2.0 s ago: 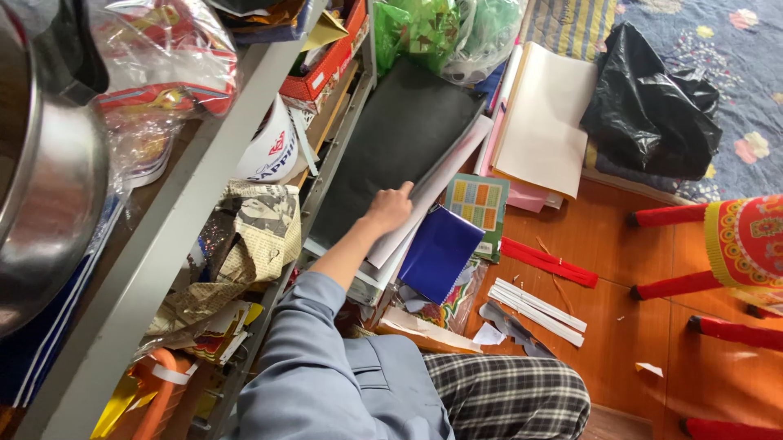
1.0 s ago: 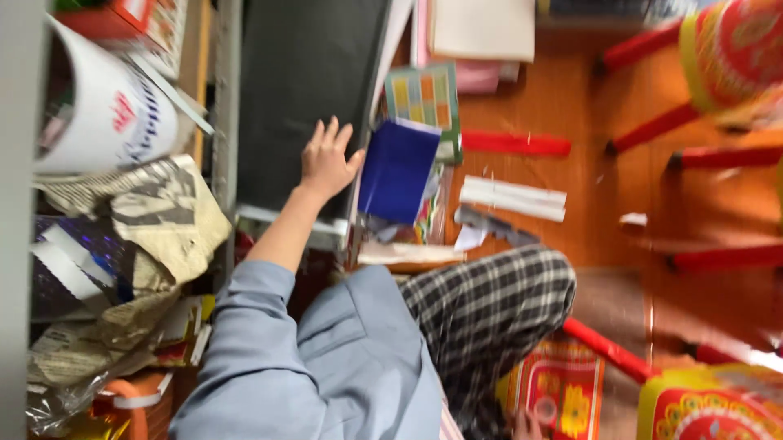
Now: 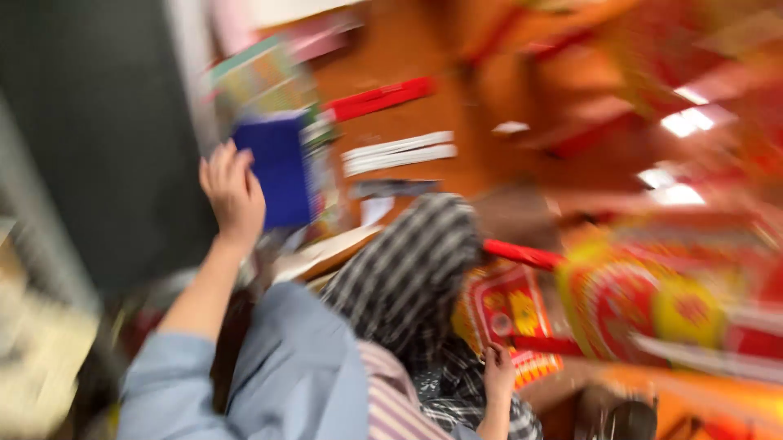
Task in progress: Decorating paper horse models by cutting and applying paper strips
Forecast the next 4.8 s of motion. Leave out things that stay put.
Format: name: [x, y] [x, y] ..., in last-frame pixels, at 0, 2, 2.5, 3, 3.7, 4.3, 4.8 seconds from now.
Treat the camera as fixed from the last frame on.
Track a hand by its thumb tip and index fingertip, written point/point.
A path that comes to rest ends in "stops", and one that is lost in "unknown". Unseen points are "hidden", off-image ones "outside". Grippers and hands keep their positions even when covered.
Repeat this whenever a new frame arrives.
right hand: [489, 348]/[489, 343] outside outside outside outside outside outside

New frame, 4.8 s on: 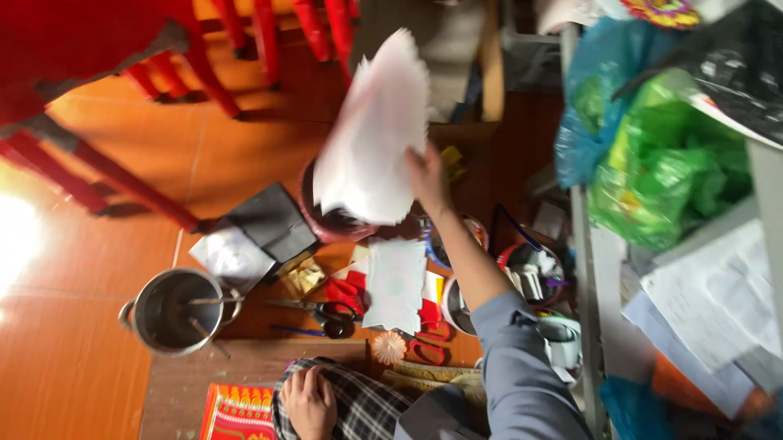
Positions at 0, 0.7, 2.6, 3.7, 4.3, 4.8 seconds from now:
white scalloped paper cutout: [376, 137] [428, 122] stops
green plastic bag of paper pieces: [667, 165] [667, 165] [436, 323] outside outside outside
left hand: [322, 377]/[319, 367] [316, 376]/[322, 366] outside/[307, 439] outside outside outside
right hand: [407, 149]/[407, 142] [527, 123]/[559, 93] [538, 385]/[504, 367] outside outside outside

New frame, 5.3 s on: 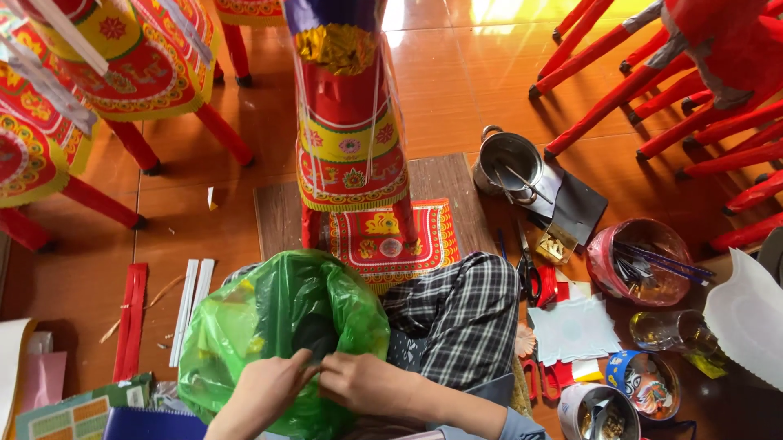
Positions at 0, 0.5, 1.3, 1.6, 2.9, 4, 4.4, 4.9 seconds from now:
green plastic bag of paper pieces: [284, 340] [281, 353] [283, 340] [272, 356] [268, 351] [261, 366] stops
folded white paper strips with gold edge: hidden hidden [299, 393] [299, 393] [264, 381] [303, 316] [293, 326] [238, 330]
left hand: [319, 372]/[297, 368] [242, 410]/[207, 430] [305, 407]/[299, 415] outside/[219, 432] [250, 384]/[257, 375] [306, 334]/[316, 306] [305, 332]/[310, 312] [260, 358]/[254, 295]
right hand: [322, 393]/[329, 387] [373, 340]/[368, 317] [333, 431]/[325, 411] [348, 422]/[338, 405] [337, 370]/[331, 358] [323, 302]/[319, 272] [302, 320]/[310, 322] [270, 384]/[256, 335]

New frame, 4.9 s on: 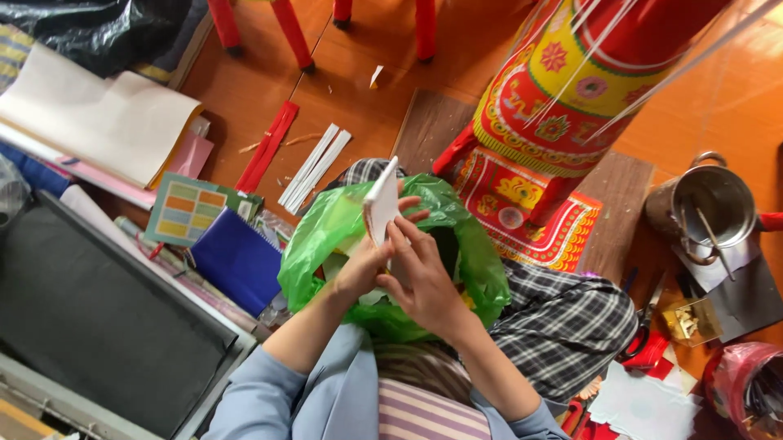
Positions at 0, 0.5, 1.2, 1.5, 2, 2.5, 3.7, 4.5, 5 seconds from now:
folded white paper strips with gold edge: [382, 210] [351, 204] [351, 210] [352, 211] [368, 221] [362, 225] [361, 236] [437, 273] [429, 260]
left hand: [389, 246]/[399, 187] [323, 179]/[365, 163] [314, 173]/[353, 154] [323, 175]/[362, 162] [345, 190]/[386, 193] [325, 194]/[360, 192] [341, 198]/[383, 192] [362, 225]/[365, 191] unknown
right hand: [379, 272]/[390, 224] [421, 266]/[421, 235] [412, 278]/[411, 256] [408, 284]/[406, 272] [469, 251]/[472, 249] [485, 262]/[487, 260] [440, 254]/[472, 219] [613, 369]/[612, 364] [555, 259]/[557, 260]

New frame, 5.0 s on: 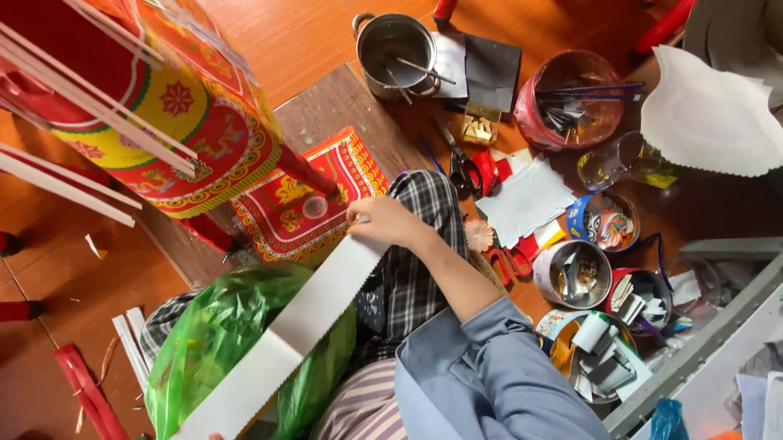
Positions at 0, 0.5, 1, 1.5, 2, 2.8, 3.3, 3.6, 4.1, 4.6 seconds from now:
folded white paper strips with gold edge: [269, 357] [277, 362] [285, 367] [270, 383] [265, 372] [266, 388] [278, 375] [290, 360] [319, 323] [295, 316]
red-handled scissors: [505, 262] [501, 260] [526, 262] [487, 303] [361, 385] [325, 398] [313, 396] [310, 371] [353, 145] [347, 162]
right hand: [351, 230]/[355, 226] [505, 271]/[514, 263] [531, 277]/[534, 252] [488, 330]/[468, 294] [388, 405]/[382, 381] [360, 406]/[352, 383] [353, 384]/[347, 384] [340, 367]/[345, 371] [362, 155]/[359, 136] [318, 307]/[301, 286]

